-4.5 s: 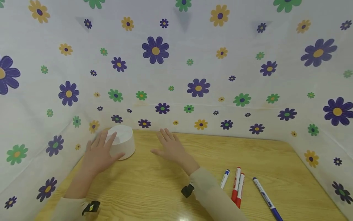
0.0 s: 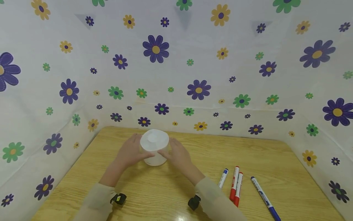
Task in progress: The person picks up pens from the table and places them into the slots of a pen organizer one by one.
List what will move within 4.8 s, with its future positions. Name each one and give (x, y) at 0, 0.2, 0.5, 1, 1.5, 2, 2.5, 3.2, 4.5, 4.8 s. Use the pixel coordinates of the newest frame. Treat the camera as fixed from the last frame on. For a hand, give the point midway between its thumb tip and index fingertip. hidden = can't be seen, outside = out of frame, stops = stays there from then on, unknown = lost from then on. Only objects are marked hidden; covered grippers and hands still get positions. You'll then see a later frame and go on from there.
white round pen organizer: (154, 147) (158, 147) (163, 148) (171, 149) (181, 150) (189, 152) (192, 152) (192, 149) stops
left hand: (151, 145) (154, 145) (159, 146) (167, 146) (177, 148) (185, 150) (188, 150) (189, 153) unknown
right hand: (163, 143) (167, 143) (171, 145) (180, 146) (190, 148) (198, 151) (201, 151) (222, 156) (251, 177) (251, 179)

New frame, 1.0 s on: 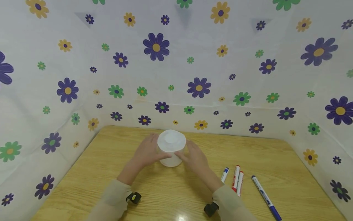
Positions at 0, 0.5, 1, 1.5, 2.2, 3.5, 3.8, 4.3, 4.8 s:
white round pen organizer: (172, 148) (182, 149) (190, 150) (193, 151) (192, 148) stops
blue-capped white marker: (266, 197) (266, 197) (266, 197) (266, 197) (266, 197) (266, 197) (263, 196) (261, 188) (251, 170)
left hand: (167, 145) (177, 146) (185, 148) (188, 149) (189, 151) unknown
right hand: (180, 145) (190, 146) (198, 149) (202, 149) (223, 154) (251, 176) (251, 178) (250, 169) (243, 151)

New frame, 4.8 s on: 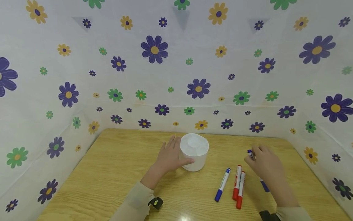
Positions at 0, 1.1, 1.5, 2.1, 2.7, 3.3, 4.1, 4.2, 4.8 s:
blue-capped white marker: (258, 172) (220, 141) (213, 138) (209, 144) (206, 148) stops
right hand: (248, 153) (222, 131) (218, 129) (215, 136) (216, 138) (230, 148) (246, 171) (246, 173) (244, 178)

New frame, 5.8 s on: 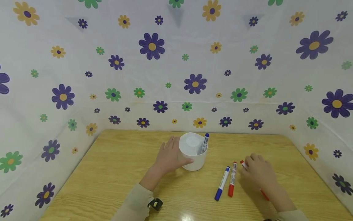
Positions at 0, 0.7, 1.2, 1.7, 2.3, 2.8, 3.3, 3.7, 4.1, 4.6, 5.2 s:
red-capped white marker: (255, 180) (241, 160) (227, 141) (215, 128) (204, 125) (201, 128) (190, 132) stops
right hand: (243, 166) (235, 149) (226, 136) (215, 125) (206, 119) (203, 122) (204, 126) (209, 129) (220, 137) (228, 151) (234, 165)

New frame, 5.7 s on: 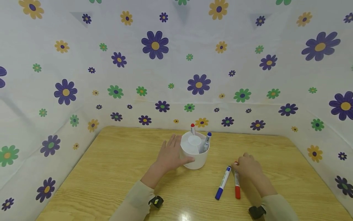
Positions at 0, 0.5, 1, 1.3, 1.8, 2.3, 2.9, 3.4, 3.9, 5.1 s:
red-capped white marker: (237, 180) (241, 182) (240, 173) (236, 166) (224, 151) (213, 141) (200, 134) (198, 139) (198, 145) (197, 152)
right hand: (236, 166) (236, 165) (234, 157) (232, 152) (224, 139) (215, 128) (204, 122) (201, 128) (205, 136) (223, 152)

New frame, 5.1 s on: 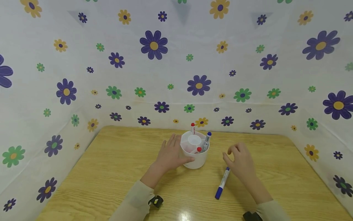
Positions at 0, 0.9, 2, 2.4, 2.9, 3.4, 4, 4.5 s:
blue-capped white marker: (223, 182) (223, 182) (240, 183) (237, 175) (230, 162) (226, 153) (219, 143) (205, 135)
right hand: (226, 153) (227, 169) (231, 165) (228, 158) (226, 148) (225, 141) (218, 131) (207, 126)

